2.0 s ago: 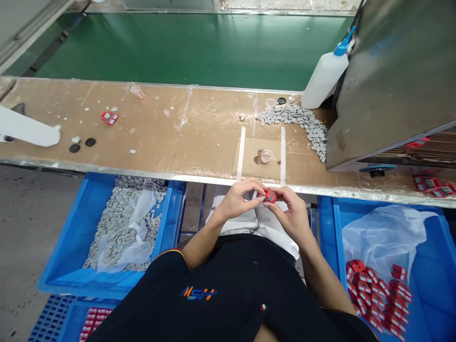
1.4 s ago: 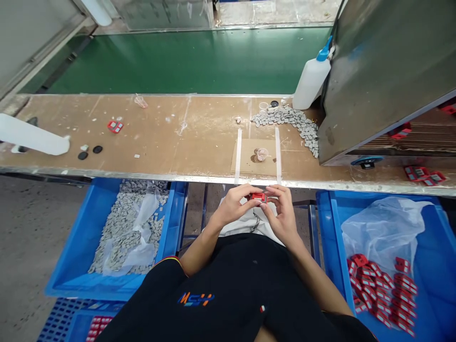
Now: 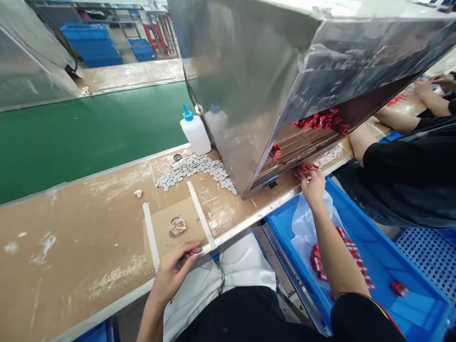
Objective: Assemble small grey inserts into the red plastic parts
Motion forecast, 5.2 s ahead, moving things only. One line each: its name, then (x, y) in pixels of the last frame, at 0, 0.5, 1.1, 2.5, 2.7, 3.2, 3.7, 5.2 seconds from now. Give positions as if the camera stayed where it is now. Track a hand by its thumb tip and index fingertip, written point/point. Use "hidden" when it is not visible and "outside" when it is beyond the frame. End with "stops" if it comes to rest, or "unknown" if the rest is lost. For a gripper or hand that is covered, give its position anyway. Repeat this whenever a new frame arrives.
red plastic part: hidden hidden (257, 234) (178, 252) (178, 251) (179, 252) (177, 254) (173, 256)
thin glue applicator stick: (187, 225) (187, 225) (187, 225) (181, 224) (184, 223) (177, 245) (172, 249) (175, 230)
left hand: (196, 254)/(200, 247) (191, 252)/(193, 247) (208, 265)/(217, 255) (182, 255)/(181, 246) (182, 255)/(180, 246) (183, 254)/(181, 245) (182, 255)/(180, 245) (177, 260)/(178, 250)

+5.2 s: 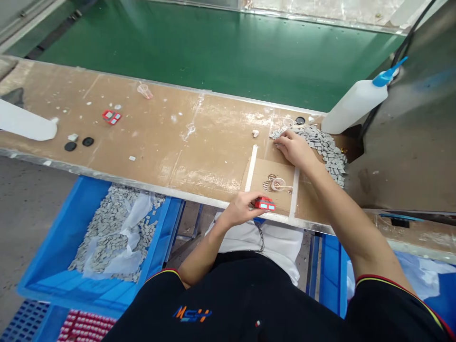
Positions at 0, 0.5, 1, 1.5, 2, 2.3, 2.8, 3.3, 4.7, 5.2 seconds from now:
red plastic part: (264, 203) (265, 204) (266, 209) (262, 208) (267, 205) (271, 206) (270, 207) (269, 204) outside hidden
small grey insert: (276, 143) (302, 184) (272, 205) hidden hidden hidden hidden hidden hidden hidden
right hand: (277, 146)/(274, 147) (301, 182)/(293, 181) (273, 204)/(270, 207) (272, 209)/(265, 209) (269, 212)/(270, 200) (266, 212)/(269, 201) (265, 213)/(267, 203) (273, 211)/(274, 201) outside unknown

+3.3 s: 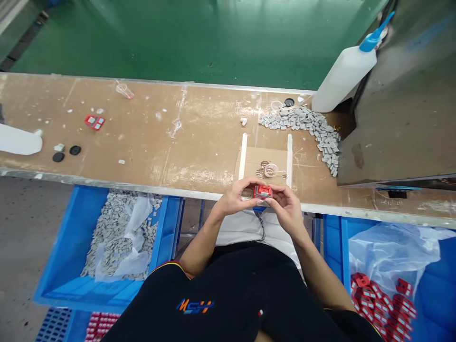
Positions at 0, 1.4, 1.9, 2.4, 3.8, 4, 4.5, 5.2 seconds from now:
red plastic part: (263, 191) outside hidden hidden hidden hidden hidden hidden
thin glue applicator stick: (278, 172) (278, 172) (278, 172) (278, 172) (277, 167) (280, 169) (270, 183) (266, 184)
left hand: (263, 200)/(265, 188) (260, 197)/(261, 190) (263, 194)/(260, 189) (268, 201)/(272, 203) (265, 197)/(263, 184) stops
right hand: (267, 197)/(268, 187) outside unknown

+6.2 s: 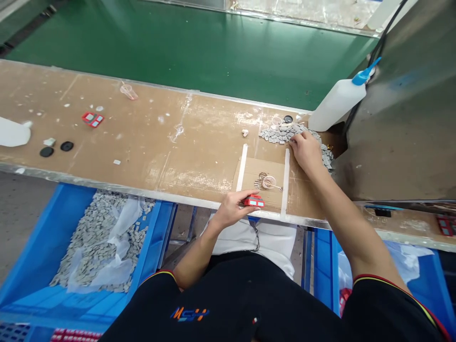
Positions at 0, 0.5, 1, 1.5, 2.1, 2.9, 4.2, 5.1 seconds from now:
red plastic part: (254, 200) (253, 201) (255, 205) (255, 210) (253, 208) (261, 206) (257, 207) hidden
small grey insert: (291, 141) (287, 152) (294, 179) (261, 205) hidden hidden hidden hidden
left hand: (260, 208)/(261, 192) (259, 209)/(261, 193) (255, 210)/(263, 193) (258, 215)/(260, 204) (257, 212)/(259, 206) (257, 208)/(256, 207) (259, 214)/(265, 205) (259, 207)/(256, 198)
right hand: (291, 142)/(287, 142) (290, 154)/(283, 155) (292, 180)/(288, 180) (263, 204)/(262, 210) (263, 211)/(257, 213) (257, 210)/(258, 201) (263, 211)/(264, 216) unknown

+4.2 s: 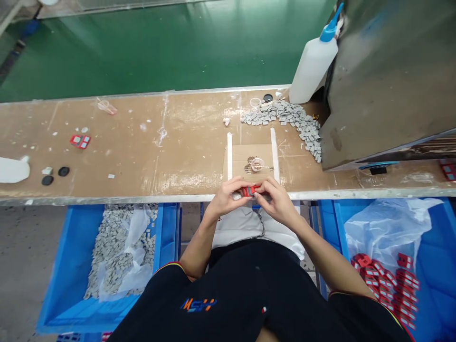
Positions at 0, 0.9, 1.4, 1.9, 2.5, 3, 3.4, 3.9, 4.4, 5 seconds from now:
red plastic part: hidden hidden hidden (374, 204) (261, 203) (258, 189) (249, 184) stops
thin glue applicator stick: (265, 167) (265, 167) (265, 167) (265, 167) (265, 167) (265, 167) (265, 167) (260, 163) (259, 177) (254, 177)
left hand: (252, 197)/(256, 187) (250, 190)/(247, 183) (249, 187)/(250, 182) (273, 210)/(278, 202) (266, 212)/(268, 191) (256, 191)/(259, 184) (251, 187)/(254, 178) stops

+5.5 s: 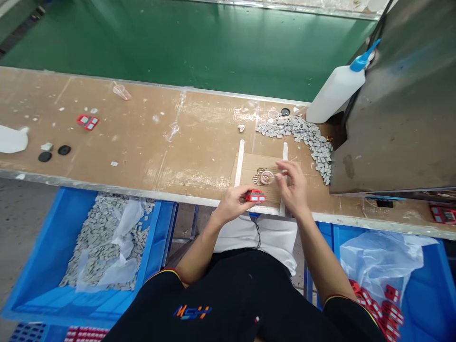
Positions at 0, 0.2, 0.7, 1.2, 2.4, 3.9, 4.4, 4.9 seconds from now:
red plastic part: (255, 196) (255, 196) (256, 199) (256, 203) (261, 201) outside hidden hidden
small grey insert: hidden (295, 139) (298, 160) (262, 198) hidden hidden hidden hidden
left hand: (258, 200)/(260, 193) (257, 201)/(260, 193) (253, 202)/(261, 188) (256, 205)/(258, 197) (256, 203)/(257, 202) (258, 204)/(258, 195) (258, 199)/(257, 194) (268, 217)/(274, 211)
right hand: (278, 169)/(274, 163) (294, 145)/(291, 143) (299, 160)/(295, 161) (264, 196)/(259, 200) (258, 206)/(258, 195) outside unknown

